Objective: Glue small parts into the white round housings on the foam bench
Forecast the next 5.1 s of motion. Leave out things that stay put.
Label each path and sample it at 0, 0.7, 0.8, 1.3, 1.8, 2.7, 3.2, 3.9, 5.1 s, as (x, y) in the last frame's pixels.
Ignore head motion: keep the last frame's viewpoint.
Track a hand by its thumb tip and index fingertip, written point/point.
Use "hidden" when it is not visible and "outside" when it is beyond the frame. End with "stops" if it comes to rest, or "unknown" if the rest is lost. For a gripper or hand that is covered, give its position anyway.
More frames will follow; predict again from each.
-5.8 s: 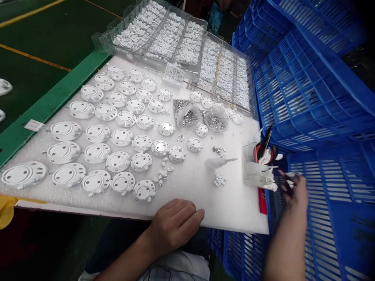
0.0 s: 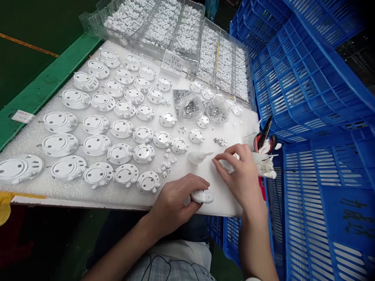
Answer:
tiny metal pin: hidden hidden hidden (217, 192) (215, 189) (211, 195) (212, 197) (213, 184) (214, 187)
left hand: (198, 192)/(208, 193) (200, 191)/(208, 192) (199, 191)/(208, 193) (200, 189)/(203, 189) (204, 189)/(206, 188) (203, 189)/(210, 191) (202, 194)/(211, 195) (206, 195)/(215, 183) (213, 203)/(219, 191)
right hand: (216, 157)/(214, 160) (210, 159)/(210, 163) (212, 160)/(211, 164) (217, 191)/(217, 195) (216, 189)/(214, 192) (211, 194)/(211, 197) (210, 196)/(213, 194) (212, 189)/(213, 189) (211, 191)/(214, 190)

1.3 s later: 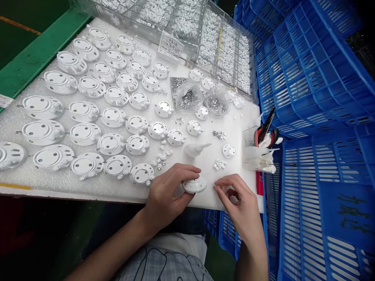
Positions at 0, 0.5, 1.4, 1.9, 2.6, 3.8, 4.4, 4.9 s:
white round housing: (194, 184) (196, 185) (200, 187) (202, 192) (204, 185) (205, 190) (208, 191) (205, 193)
tiny metal pin: (214, 186) (212, 183) (208, 189) (209, 191) (210, 178) (212, 181) (213, 180) hidden
left hand: (197, 182)/(199, 182) (200, 182)/(202, 182) (200, 182)/(207, 185) (198, 187)/(208, 189) (202, 189)/(212, 176) (209, 197)/(216, 185) (212, 204)/(220, 189) (211, 206)/(205, 183)
right hand: (215, 185)/(214, 189) (214, 183)/(211, 186) (207, 188)/(207, 191) (206, 190)/(210, 188) (209, 183)/(210, 182) (207, 185)/(211, 184) (210, 182)/(213, 182) (223, 175)/(216, 167)

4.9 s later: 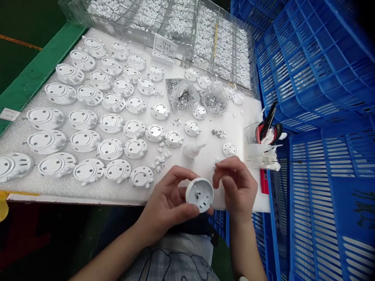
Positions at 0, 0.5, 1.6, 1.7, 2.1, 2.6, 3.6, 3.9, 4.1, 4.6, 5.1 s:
white round housing: (199, 195) (189, 175) (195, 180) stops
translucent glue squeeze bottle: (191, 151) (256, 140) (243, 172) (243, 173) (242, 173) (241, 173) (241, 173) (249, 168) (259, 147) (213, 147) (211, 146)
thin metal rod: hidden hidden hidden hidden (293, 159) (293, 159) (293, 159) (293, 159) (293, 159) (287, 161) (283, 162)
left hand: (205, 209)/(200, 185) (188, 168)/(190, 173) (198, 174)/(192, 180) stops
right hand: (220, 175)/(213, 168) (253, 144)/(250, 141) (243, 163)/(235, 182) (240, 163)/(233, 181) (240, 165)/(235, 182) (237, 165)/(233, 181) (236, 166)/(231, 182) (261, 160)/(241, 177) (269, 143)/(242, 154) (212, 153)/(219, 144) (286, 153)/(280, 163)

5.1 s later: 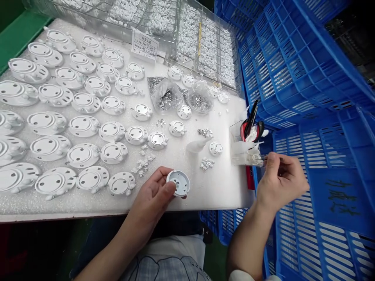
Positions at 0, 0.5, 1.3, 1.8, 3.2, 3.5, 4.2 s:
translucent glue squeeze bottle: (196, 146) (196, 146) (196, 146) (196, 146) (197, 148) (233, 150) (233, 171)
thin metal rod: (265, 159) (248, 162) (210, 169) (250, 174) hidden hidden (266, 161)
left hand: (180, 177)/(179, 184) (183, 177)/(178, 183) (180, 177)/(179, 183) (181, 178)/(179, 184) (183, 181)/(188, 175) (184, 179)/(187, 179) (182, 179)/(190, 180)

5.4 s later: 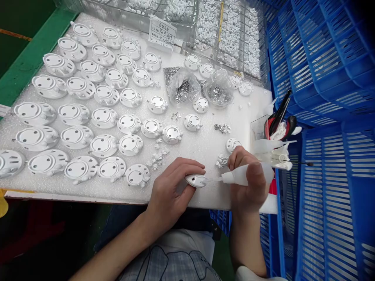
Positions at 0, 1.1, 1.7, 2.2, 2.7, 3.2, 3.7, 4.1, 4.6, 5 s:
white round housing: (196, 180) (196, 181) (196, 181) (196, 181) (196, 181) (192, 185) (192, 187) (190, 188) (182, 199) (182, 198)
translucent glue squeeze bottle: (246, 175) (245, 176) (246, 175) (247, 175) (270, 147) (222, 126) (210, 117) (212, 113) stops
left hand: (197, 177)/(207, 178) (196, 177)/(205, 178) (196, 177)/(206, 178) (196, 177)/(206, 178) (196, 178)/(206, 178) (190, 180)/(201, 184) (186, 183)/(200, 188) (187, 184)/(197, 188) (184, 193)/(189, 195) (183, 192)/(188, 194)
right hand: (252, 162)/(243, 184) (250, 161)/(242, 184) (251, 162)/(243, 184) (253, 161)/(242, 184) (279, 153)/(246, 154) (213, 133)/(221, 126) (208, 123)/(216, 113) (230, 140)/(228, 143) (178, 118)/(178, 122) (177, 119)/(179, 124)

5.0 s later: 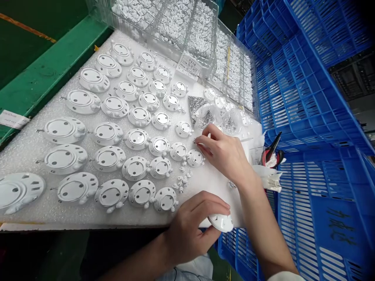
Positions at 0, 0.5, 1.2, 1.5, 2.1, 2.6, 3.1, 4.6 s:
white round housing: (221, 222) (222, 217) (224, 209) (224, 210) (225, 214) (226, 215) (222, 209) (225, 207)
thin metal rod: (305, 196) (305, 196) (305, 196) (305, 196) hidden hidden hidden (292, 194)
left hand: (216, 215)/(230, 220) (218, 214)/(233, 215) (228, 208)/(239, 201) (225, 209)/(238, 206) (221, 211)/(238, 212) (224, 214)/(239, 215) (223, 208)/(237, 205) (222, 204)/(242, 197)
right hand: (199, 143)/(198, 146) (224, 164)/(227, 168) (230, 193)/(230, 196) (237, 177)/(236, 178) (224, 154)/(219, 155) (222, 179)/(221, 182) (223, 181)/(223, 186) (308, 184)/(297, 188)

